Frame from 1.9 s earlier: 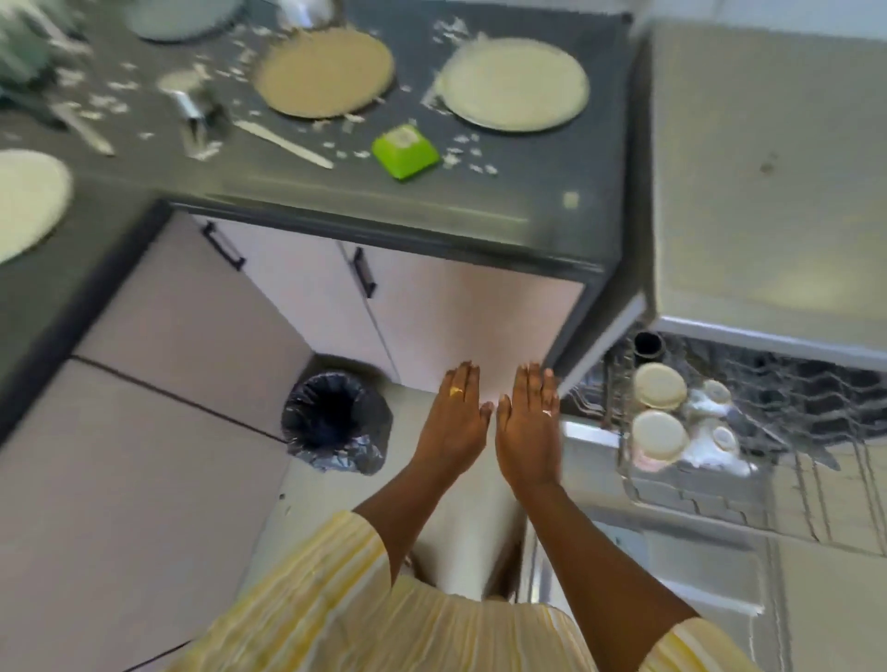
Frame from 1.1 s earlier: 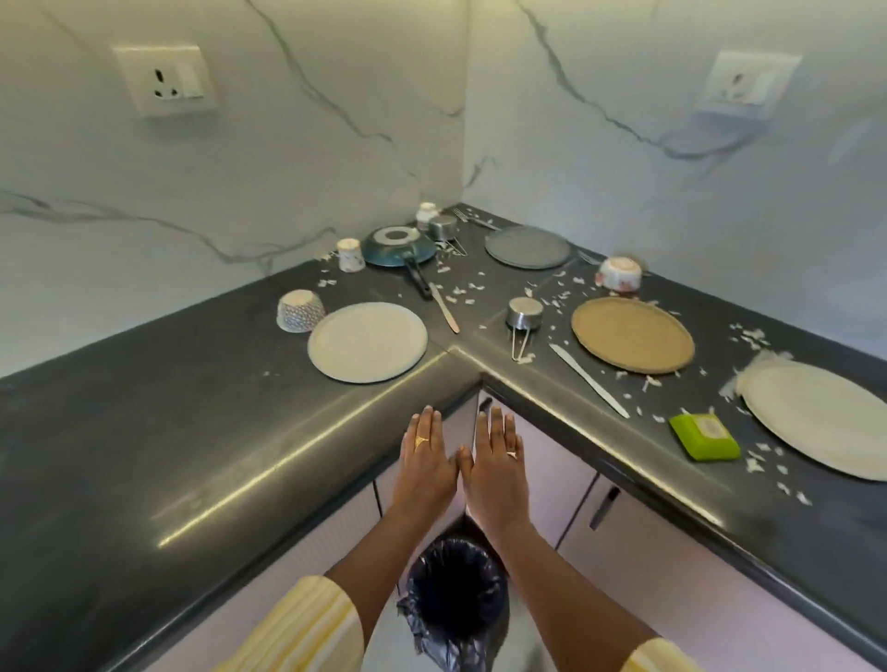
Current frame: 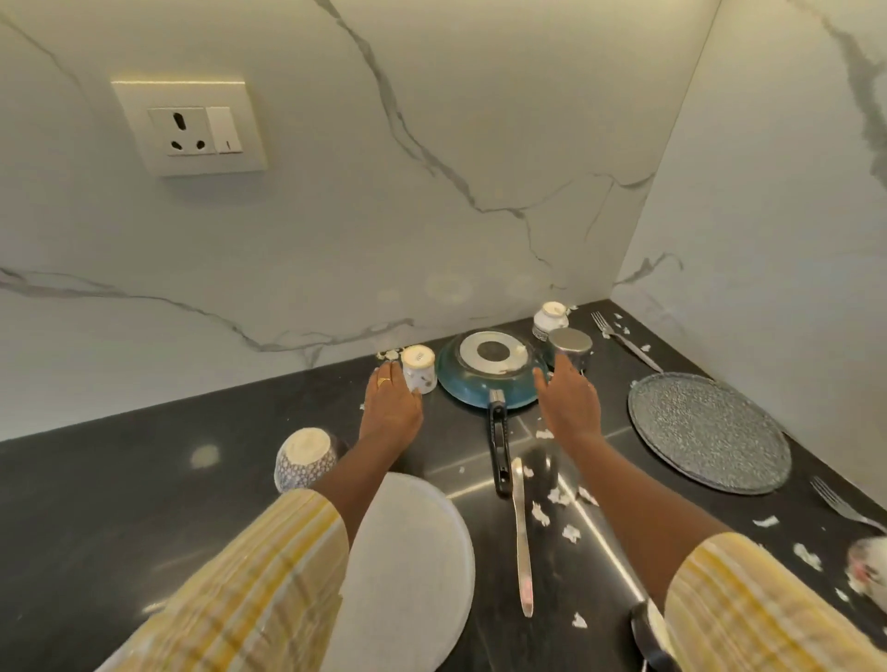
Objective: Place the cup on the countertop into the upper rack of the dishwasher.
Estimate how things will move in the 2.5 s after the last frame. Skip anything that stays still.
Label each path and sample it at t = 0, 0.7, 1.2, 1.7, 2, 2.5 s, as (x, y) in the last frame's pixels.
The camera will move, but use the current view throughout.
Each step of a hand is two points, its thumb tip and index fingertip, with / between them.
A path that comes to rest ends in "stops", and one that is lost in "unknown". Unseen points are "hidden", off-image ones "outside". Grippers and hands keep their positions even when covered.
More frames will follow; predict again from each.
small white patterned cup: (419, 369) (423, 360) (419, 356) (422, 404) (433, 478) outside
small white teacup: (550, 320) (544, 315) (533, 302) (520, 367) (520, 451) outside
left hand: (414, 388)/(392, 359) (432, 370)/(408, 336) (427, 368)/(404, 327) (438, 421)/(408, 372) (450, 494)/(414, 432) outside/(378, 628)
right hand: (538, 369)/(552, 360) (522, 326)/(549, 305) (521, 315)/(530, 290) (504, 387)/(518, 343) (504, 481)/(519, 419) outside

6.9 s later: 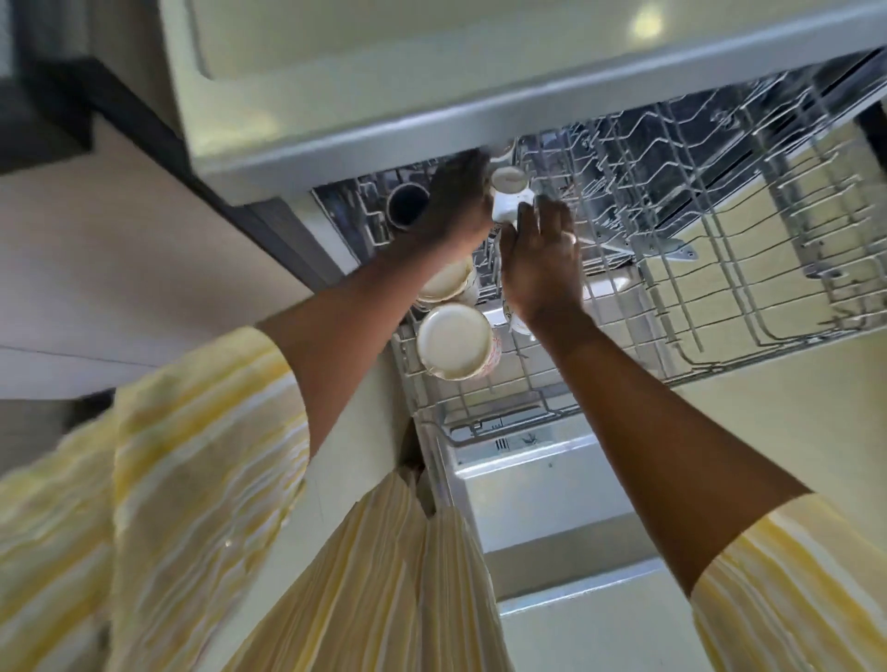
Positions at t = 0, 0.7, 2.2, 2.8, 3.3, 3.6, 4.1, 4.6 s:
small white patterned cup: (498, 150) (491, 172) stops
left hand: (484, 186)/(485, 148) (97, 349)/(54, 296) outside outside unknown
right hand: (515, 227)/(526, 223) (132, 379)/(185, 320) outside outside outside outside outside unknown

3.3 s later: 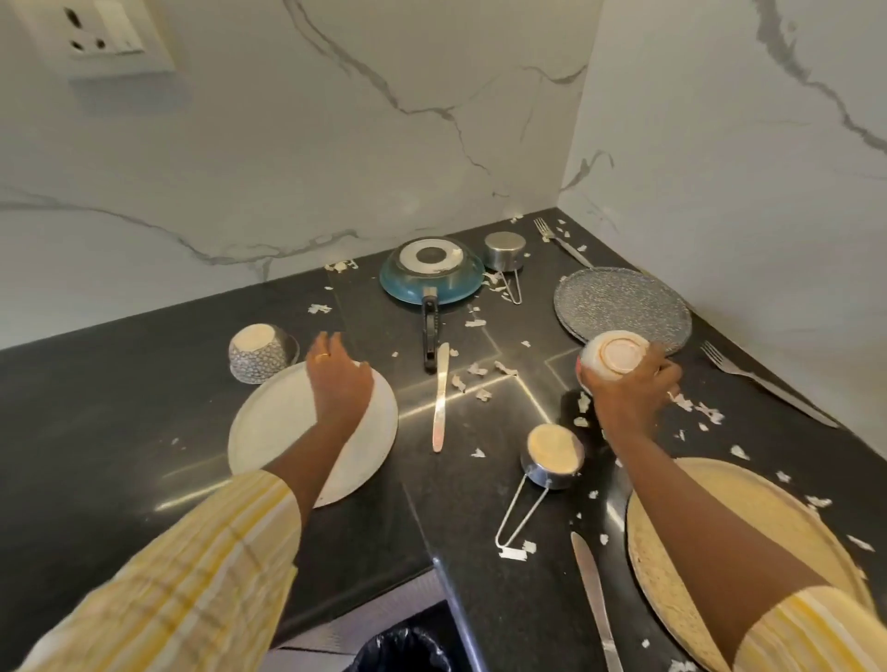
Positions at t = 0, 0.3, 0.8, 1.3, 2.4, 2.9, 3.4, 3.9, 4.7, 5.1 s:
white floral bowl: (615, 360) (538, 345) (510, 352) (434, 423) outside hidden hidden hidden hidden hidden
black-and-white patterned bowl: (261, 352) (260, 344) (247, 333) (274, 387) outside outside hidden hidden hidden hidden
left hand: (363, 358)/(329, 331) (299, 344)/(217, 340) (279, 338)/(214, 325) (308, 412)/(237, 356) outside outside unknown
right hand: (579, 364)/(653, 346) (511, 360)/(573, 328) (485, 373)/(544, 332) (414, 439)/(485, 383) outside unknown

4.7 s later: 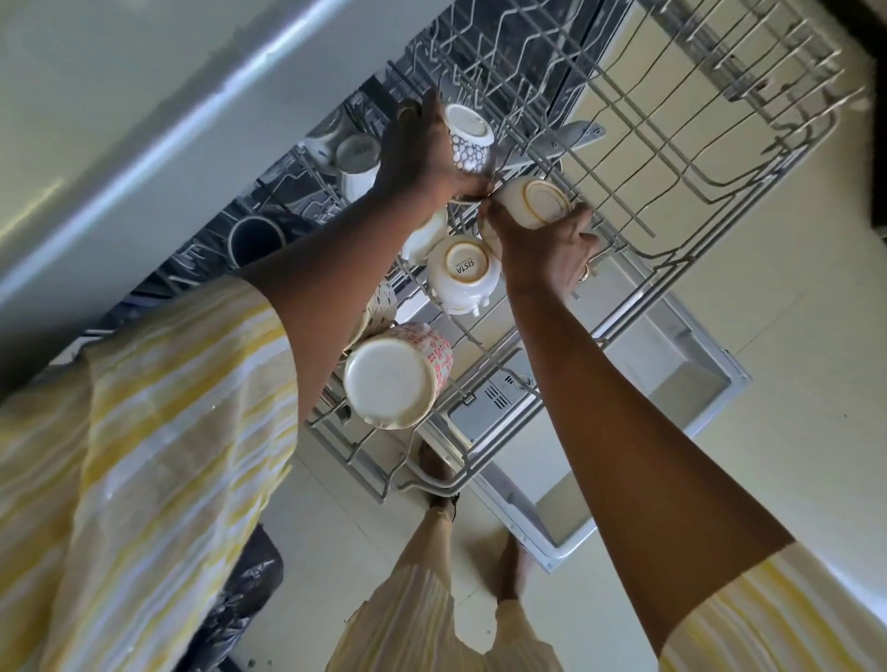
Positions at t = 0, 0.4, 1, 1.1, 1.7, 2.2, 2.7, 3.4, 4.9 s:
black-and-white patterned bowl: (467, 141) (467, 140) (447, 157) stops
left hand: (491, 180)/(430, 85) (488, 166)/(429, 80) (327, 385)/(283, 333) (279, 475)/(241, 426) unknown
right hand: (486, 202)/(568, 206) (525, 184)/(584, 191) (386, 419)/(401, 366) (333, 487)/(352, 423) outside unknown

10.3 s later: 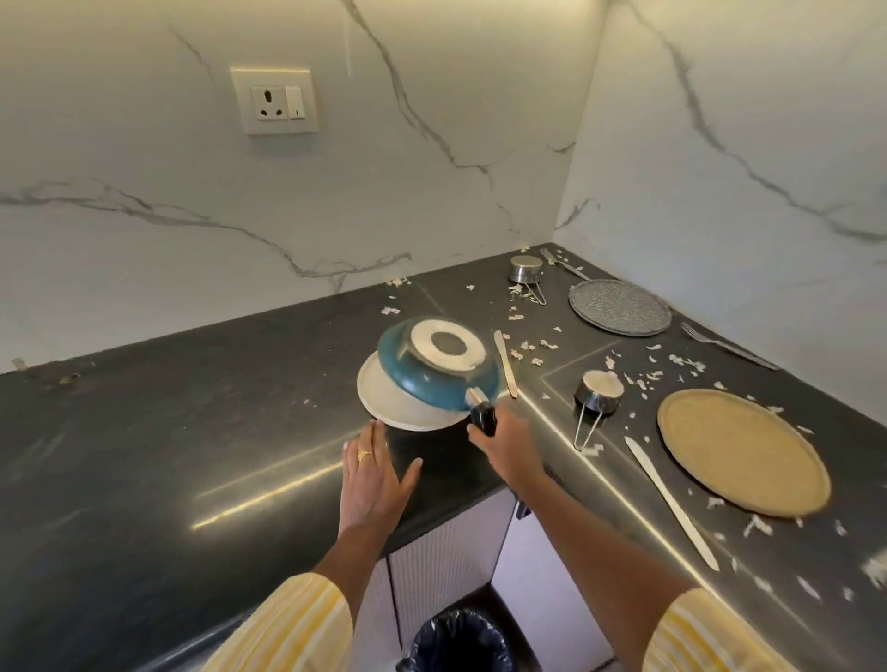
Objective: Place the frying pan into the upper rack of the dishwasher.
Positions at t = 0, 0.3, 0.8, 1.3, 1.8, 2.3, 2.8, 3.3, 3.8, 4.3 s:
teal frying pan: (439, 360) (438, 458) outside outside hidden hidden hidden hidden hidden hidden
left hand: (417, 452)/(376, 415) (379, 540)/(339, 489) outside outside outside unknown
right hand: (469, 425)/(483, 417) (464, 558)/(478, 556) outside outside unknown

